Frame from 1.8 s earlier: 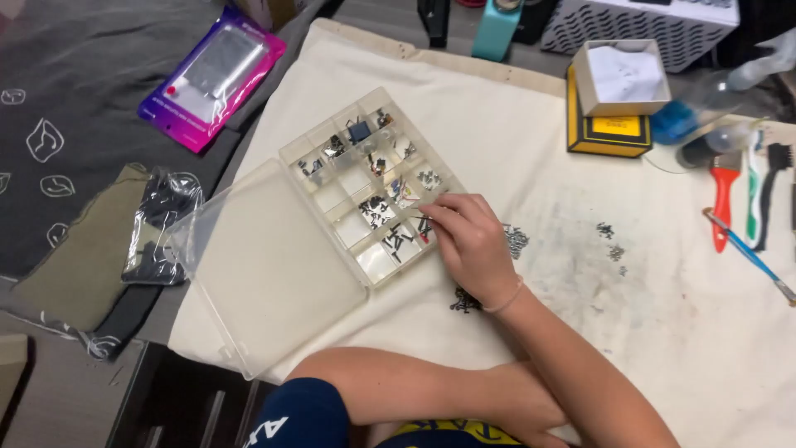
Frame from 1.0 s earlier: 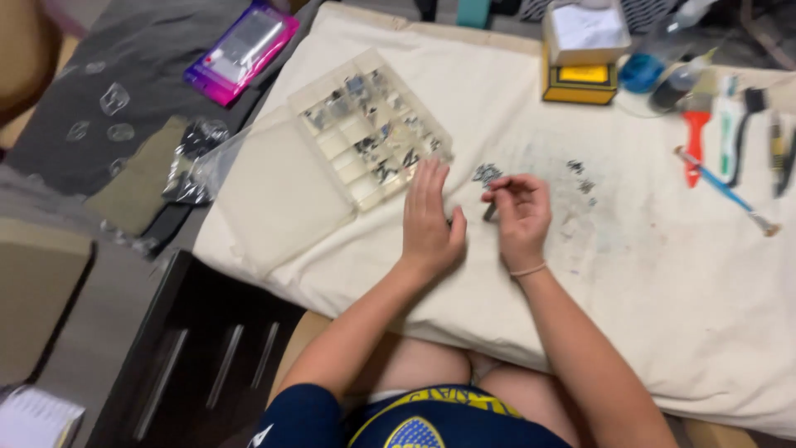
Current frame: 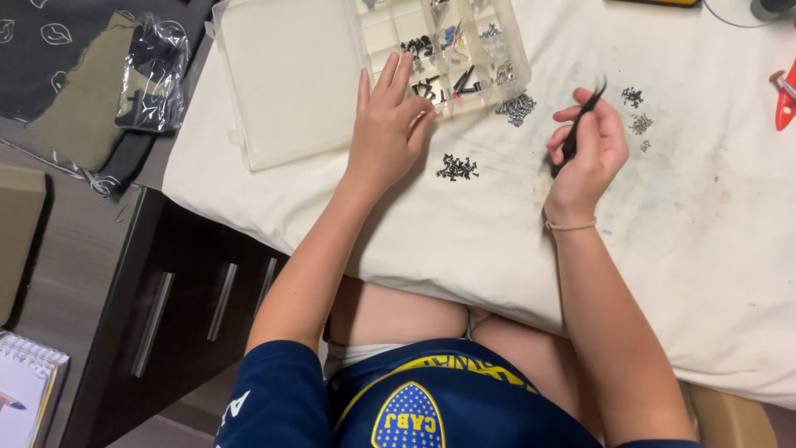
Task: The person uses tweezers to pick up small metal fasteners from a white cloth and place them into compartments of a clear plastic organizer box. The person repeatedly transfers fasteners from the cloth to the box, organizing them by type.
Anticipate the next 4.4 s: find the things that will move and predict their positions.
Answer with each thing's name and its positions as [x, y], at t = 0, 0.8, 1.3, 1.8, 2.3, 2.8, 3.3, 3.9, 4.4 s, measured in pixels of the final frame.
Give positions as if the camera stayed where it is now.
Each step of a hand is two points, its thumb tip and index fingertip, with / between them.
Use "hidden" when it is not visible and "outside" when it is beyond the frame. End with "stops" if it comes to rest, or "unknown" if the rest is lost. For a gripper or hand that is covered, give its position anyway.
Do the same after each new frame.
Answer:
black curved tweezers: [577, 126] [413, 165] [417, 172] [416, 150] [406, 113] [411, 169] [415, 170] [388, 41] [432, 170]
left hand: [434, 114]/[427, 122] [408, 177]/[416, 160] [406, 178]/[419, 169] [402, 155]/[414, 146] [398, 131]/[407, 107] [401, 179]/[409, 164] [405, 172]/[414, 167] [380, 52]/[393, 23] [419, 174]/[431, 164]
right hand: [589, 112]/[576, 97] [498, 138]/[510, 115] [514, 126]/[521, 110] [510, 118]/[503, 113] [475, 141]/[476, 132] [477, 143]/[473, 140] stops

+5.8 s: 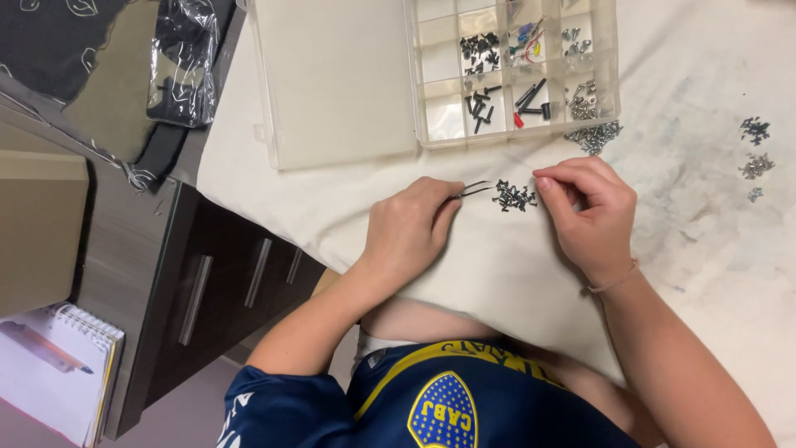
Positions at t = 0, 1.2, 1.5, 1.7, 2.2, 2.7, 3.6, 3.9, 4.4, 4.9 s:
black curved tweezers: [463, 192] [461, 201] [464, 201] [466, 199] [465, 197] [474, 199] [459, 54] [453, 71] [472, 198] [478, 196]
left hand: [454, 201]/[461, 190] [450, 209]/[455, 201] [451, 210]/[455, 201] [454, 206]/[458, 197] [453, 202]/[458, 196] [452, 198]/[468, 196] [435, 64]/[449, 55] [438, 85]/[453, 65] [458, 202]/[467, 193] [462, 199]/[471, 193]

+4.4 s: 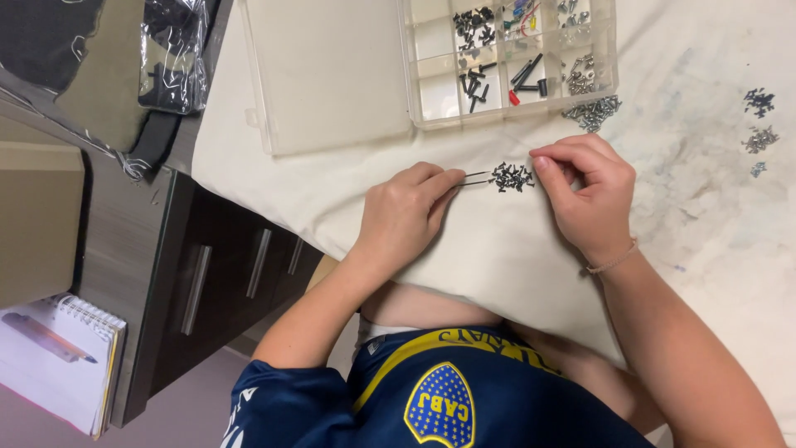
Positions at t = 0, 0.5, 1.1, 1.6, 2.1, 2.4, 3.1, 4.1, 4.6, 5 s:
black curved tweezers: [466, 180] [472, 179] [457, 134] [452, 27] [476, 135] [473, 178] [480, 171] [467, 179] [448, 20] [445, 21]
tiny black screw: hidden hidden hidden hidden hidden hidden hidden [497, 170] outside hidden
left hand: [452, 185]/[462, 176] [456, 181]/[465, 176] [440, 144]/[451, 132] [437, 42]/[448, 29] [469, 145]/[482, 125] [466, 188]/[471, 174] [468, 179]/[472, 168] [457, 188]/[462, 176] [443, 33]/[449, 15] [438, 43]/[444, 19]
right hand: [541, 155]/[536, 153] [538, 157]/[534, 154] [538, 155]/[534, 152] [537, 158]/[534, 154] [576, 143]/[567, 140] [596, 140]/[603, 109] [592, 139]/[610, 106] [592, 138]/[614, 104] stops

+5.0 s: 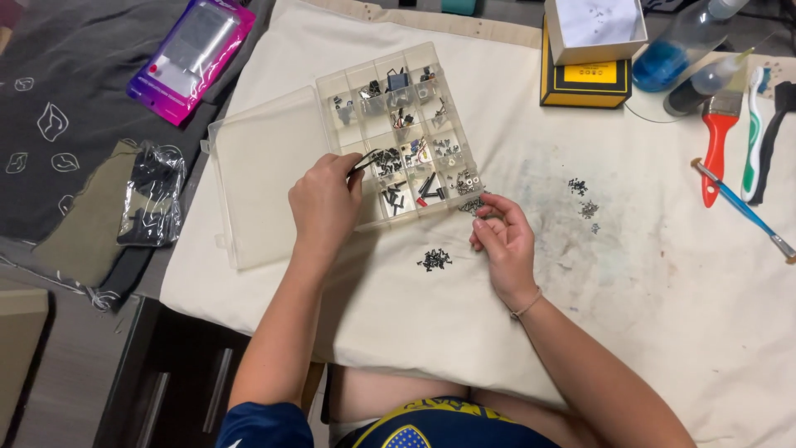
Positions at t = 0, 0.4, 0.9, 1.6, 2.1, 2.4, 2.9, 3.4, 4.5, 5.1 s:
black curved tweezers: [361, 163] [397, 273] [401, 273] [399, 272] [359, 170] [356, 206] [376, 241] [376, 240] [406, 266] [409, 265]
left hand: [358, 176]/[360, 162] [389, 285]/[393, 272] [392, 282]/[394, 271] [387, 281]/[394, 273] [353, 180]/[357, 169] [350, 219]/[351, 204] [372, 249]/[373, 235] [366, 242]/[371, 233] [404, 274]/[406, 260] [402, 271]/[408, 264]
right hand: [477, 222]/[483, 198] [476, 225]/[483, 201] [475, 224]/[482, 202] [476, 225]/[483, 203] [479, 226]/[484, 205] [430, 266]/[426, 263] [419, 263]/[420, 263] [610, 212]/[607, 211] [496, 205]/[483, 209] [493, 209]/[480, 213]

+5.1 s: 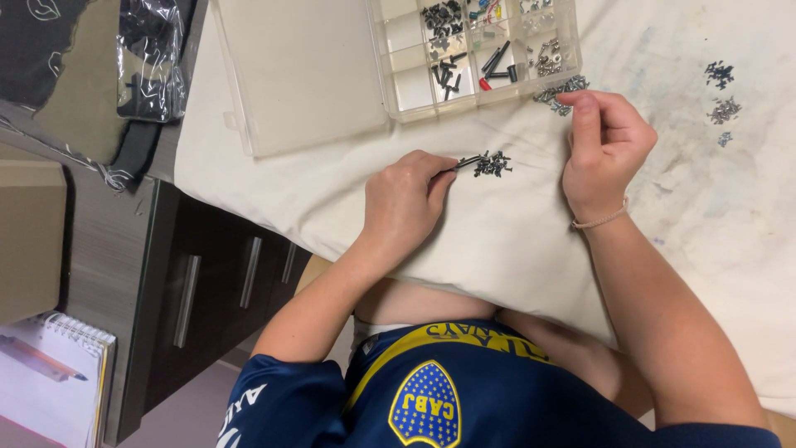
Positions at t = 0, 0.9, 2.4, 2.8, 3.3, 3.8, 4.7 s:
black curved tweezers: [456, 165] [413, 30] [435, 174] [409, 52] [426, 62] [451, 176] [452, 155]
left hand: [447, 173]/[455, 165] [408, 39]/[415, 29] [426, 183]/[429, 174] [401, 66]/[404, 51] [418, 83]/[420, 57] [440, 186]/[446, 168] [439, 165]/[445, 154]

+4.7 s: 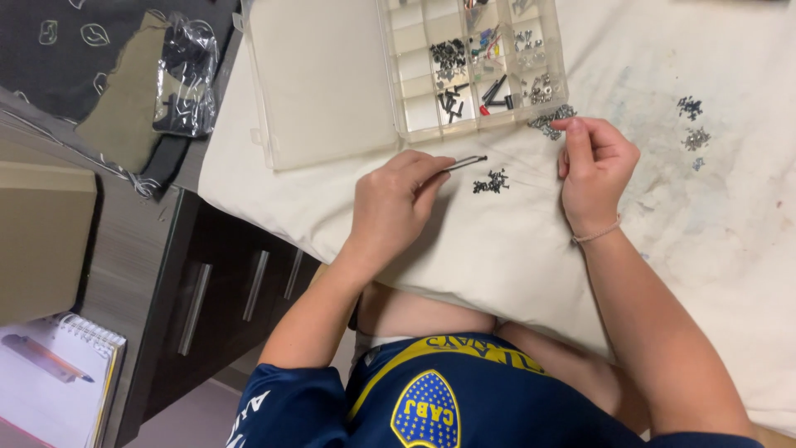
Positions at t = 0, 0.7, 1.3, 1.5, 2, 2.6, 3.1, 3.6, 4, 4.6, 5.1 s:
black curved tweezers: [456, 165] [445, 160] [456, 196] [455, 192] [455, 190] [421, 73] [447, 156] [448, 196] [449, 193] [434, 155] [413, 58]
tiny black screw: hidden hidden hidden hidden hidden [471, 187] [471, 187] [471, 187] [469, 184] [455, 142] hidden
left hand: [445, 174]/[451, 165] [437, 171]/[440, 154] [446, 201]/[451, 191] [445, 197]/[450, 190] [443, 195]/[447, 189] [410, 81]/[416, 73] [433, 171]/[439, 152] [440, 205]/[442, 192] [439, 202]/[443, 193] [420, 169]/[423, 157] [407, 70]/[410, 58]

